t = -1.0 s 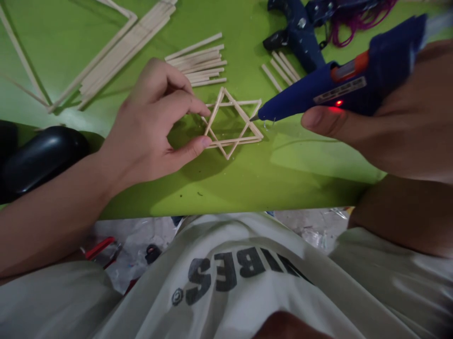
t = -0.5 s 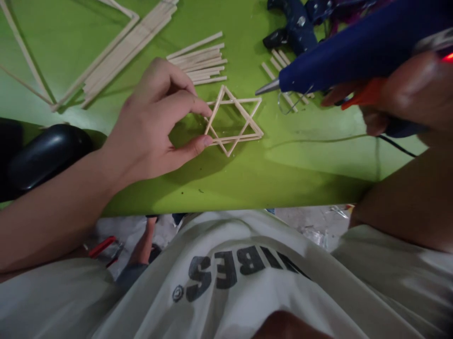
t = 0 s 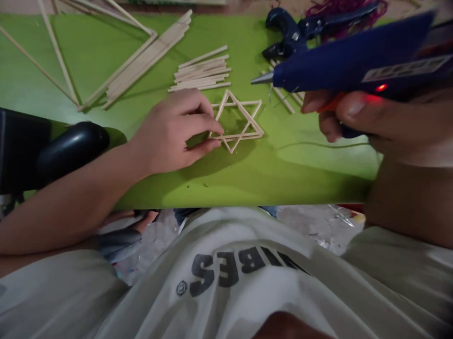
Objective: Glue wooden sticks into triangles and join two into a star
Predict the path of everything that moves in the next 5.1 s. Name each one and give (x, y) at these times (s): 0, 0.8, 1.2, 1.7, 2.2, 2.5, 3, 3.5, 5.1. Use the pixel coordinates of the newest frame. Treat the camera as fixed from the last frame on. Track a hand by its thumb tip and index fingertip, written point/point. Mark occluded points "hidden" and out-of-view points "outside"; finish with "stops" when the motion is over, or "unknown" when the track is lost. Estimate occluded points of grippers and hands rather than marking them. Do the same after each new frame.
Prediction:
left hand: (218, 143)/(219, 133) (218, 138)/(223, 137) (220, 140)/(224, 134) (218, 141)/(223, 124) (218, 141)/(223, 125) (217, 137)/(221, 122) (219, 144)/(226, 139) (218, 143)/(227, 139) (216, 142)/(220, 130)

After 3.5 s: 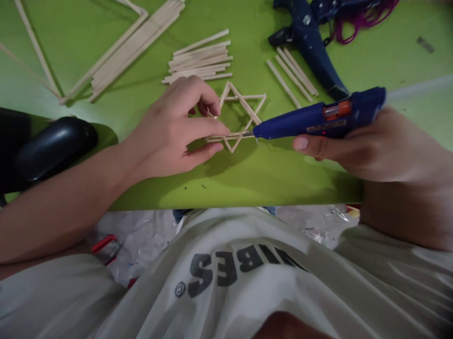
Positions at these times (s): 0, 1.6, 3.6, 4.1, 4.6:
blue hot glue gun: (326, 118) (330, 111) hidden (305, 128) (304, 129)
left hand: (218, 141)/(227, 137) (216, 141)/(220, 128) (212, 123)/(207, 102) (212, 124)/(208, 101) (204, 128)/(208, 100)

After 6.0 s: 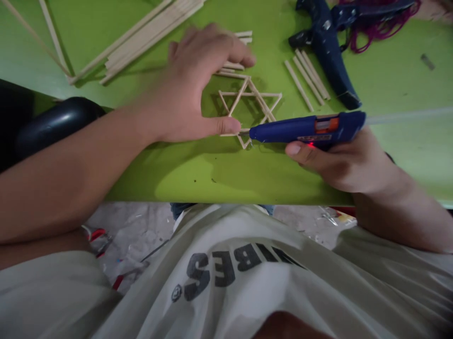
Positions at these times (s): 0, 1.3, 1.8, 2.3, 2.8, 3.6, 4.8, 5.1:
blue hot glue gun: (313, 130) (313, 129) (314, 129) (313, 130) (317, 126) (311, 126) (341, 95) (346, 91)
left hand: (233, 127)/(246, 69) (229, 129)/(262, 70) (236, 138)/(261, 72) (233, 135)/(262, 74) unknown
right hand: (282, 149)/(279, 138) (280, 147)/(285, 148) (281, 147)/(280, 143) (283, 149)/(281, 141) (276, 146)/(298, 147) (275, 145)/(290, 143) (299, 104)/(299, 126) (301, 100)/(303, 125)

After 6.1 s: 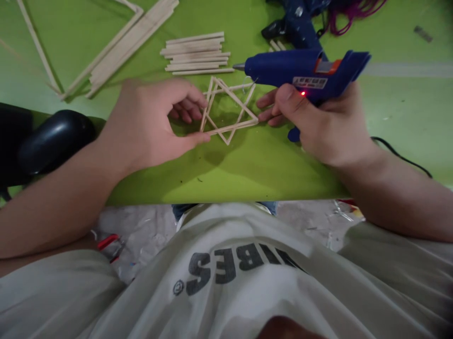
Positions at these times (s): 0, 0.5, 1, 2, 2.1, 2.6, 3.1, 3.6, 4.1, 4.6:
blue hot glue gun: (309, 73) (306, 74) (314, 63) (314, 62) (314, 61) (318, 55) (294, 54) (292, 57) (328, 48) (286, 87)
left hand: (209, 140)/(208, 111) (207, 129)/(211, 115) (206, 131)/(214, 103) (207, 130)/(219, 102) (207, 129)/(219, 102) (208, 129)/(217, 101) (209, 128)/(215, 103) (208, 128)/(216, 108) (203, 123)/(206, 110) (204, 120)/(209, 118)
right hand: (269, 90)/(267, 102) (266, 89)/(267, 104) (282, 76)/(273, 91) (273, 72)/(277, 92) (275, 69)/(279, 92) (277, 64)/(274, 96) (262, 67)/(263, 97) (260, 77)/(259, 95) (291, 69)/(283, 92) (257, 104)/(257, 114)

